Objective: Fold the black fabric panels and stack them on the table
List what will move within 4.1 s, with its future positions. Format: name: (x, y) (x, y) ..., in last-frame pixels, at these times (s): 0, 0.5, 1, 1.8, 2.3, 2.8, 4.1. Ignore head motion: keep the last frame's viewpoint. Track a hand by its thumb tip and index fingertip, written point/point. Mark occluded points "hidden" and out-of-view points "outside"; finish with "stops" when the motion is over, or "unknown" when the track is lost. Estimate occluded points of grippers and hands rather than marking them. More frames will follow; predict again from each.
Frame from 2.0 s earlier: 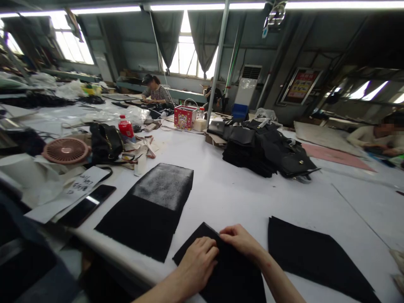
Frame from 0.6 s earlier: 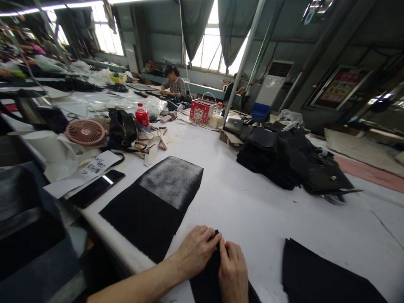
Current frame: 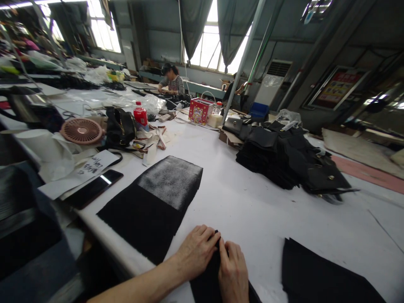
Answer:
black fabric panel: (211, 279) (215, 293) outside outside outside hidden hidden
left hand: (214, 248)/(221, 237) (213, 239)/(220, 232) (211, 244)/(222, 234) (217, 257)/(232, 248) (222, 267)/(240, 262) (229, 282)/(249, 281) outside
right hand: (224, 253)/(220, 240) (224, 246)/(217, 233) (232, 260)/(224, 243) (246, 286)/(236, 266) outside/(244, 281) outside/(251, 297) outside

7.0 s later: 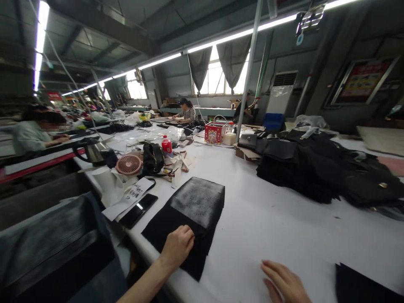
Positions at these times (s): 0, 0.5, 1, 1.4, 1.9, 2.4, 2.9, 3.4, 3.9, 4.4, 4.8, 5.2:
black fabric panel: (177, 238) (176, 238) (220, 276) outside outside (254, 299) (252, 292) (249, 290) (250, 292) outside outside outside
left hand: (192, 236)/(193, 241) (168, 217)/(170, 220) unknown

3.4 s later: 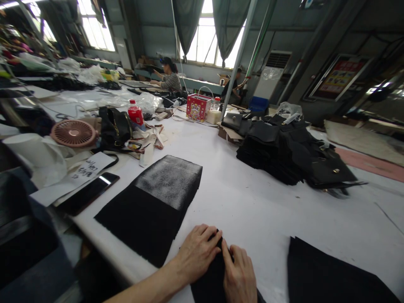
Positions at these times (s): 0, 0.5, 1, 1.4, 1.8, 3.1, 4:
black fabric panel: (213, 279) (213, 283) (212, 294) outside outside outside outside
left hand: (219, 250)/(224, 235) (216, 241)/(222, 225) (212, 246)/(222, 236) (213, 254)/(225, 240) (212, 260)/(230, 248) (229, 291)/(254, 291) outside
right hand: (230, 261)/(222, 242) (229, 257)/(221, 240) (230, 260)/(222, 241) (237, 273)/(228, 252) (246, 290)/(235, 265) outside outside

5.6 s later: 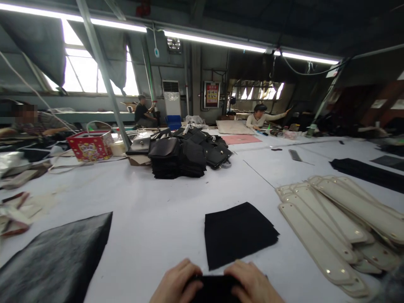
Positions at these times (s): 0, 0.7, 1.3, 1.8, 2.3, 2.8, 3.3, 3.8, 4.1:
black fabric panel: (213, 288) (235, 234) (231, 227) stops
black fabric panel: (32, 290) (32, 290) outside hidden hidden outside outside outside outside
left hand: (203, 269)/(206, 270) (219, 226)/(218, 218) outside outside outside outside (135, 293)/(138, 293) (135, 287)/(144, 265) (134, 286)/(144, 265)
right hand: (244, 274)/(230, 265) (246, 216)/(237, 212) unknown

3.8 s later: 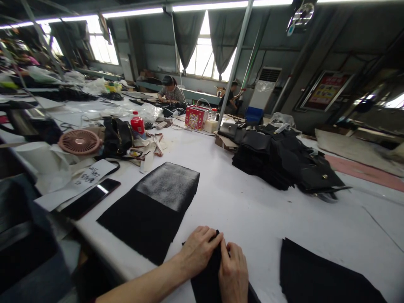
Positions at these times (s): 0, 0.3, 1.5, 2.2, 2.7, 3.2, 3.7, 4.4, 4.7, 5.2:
black fabric panel: (211, 279) (210, 271) (211, 271) (223, 282) (232, 287) (210, 275) (209, 267) (208, 268) (216, 275) outside
left hand: (215, 247)/(224, 236) (214, 245)/(223, 236) (213, 243)/(218, 229) (213, 246)/(219, 241) (214, 246)/(221, 243) (214, 246)/(223, 235) (214, 245)/(221, 236) (213, 243)/(222, 231) (212, 241)/(222, 233) (211, 249)/(224, 238)
right hand: (227, 255)/(222, 239) (227, 255)/(220, 239) (226, 255)/(220, 240) (227, 252)/(222, 238) (230, 248)/(224, 242) (223, 249)/(219, 236) (223, 250)/(218, 236) (223, 248)/(217, 237) (224, 247)/(218, 234) (232, 261)/(224, 244)

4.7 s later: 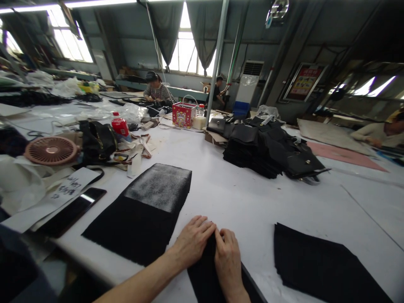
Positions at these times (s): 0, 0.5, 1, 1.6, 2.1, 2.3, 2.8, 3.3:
black fabric panel: (210, 274) (215, 285) (221, 297) outside outside outside stops
left hand: (208, 237)/(218, 228) (207, 245)/(220, 232) (213, 252)/(227, 241) (221, 262)/(234, 255) (228, 274)/(243, 266) (231, 282)/(249, 275) (238, 300)/(257, 291) outside
right hand: (220, 242)/(213, 230) (229, 254)/(220, 238) (236, 266)/(225, 250) (248, 284)/(236, 266) outside/(247, 284) outside/(250, 290) outside outside

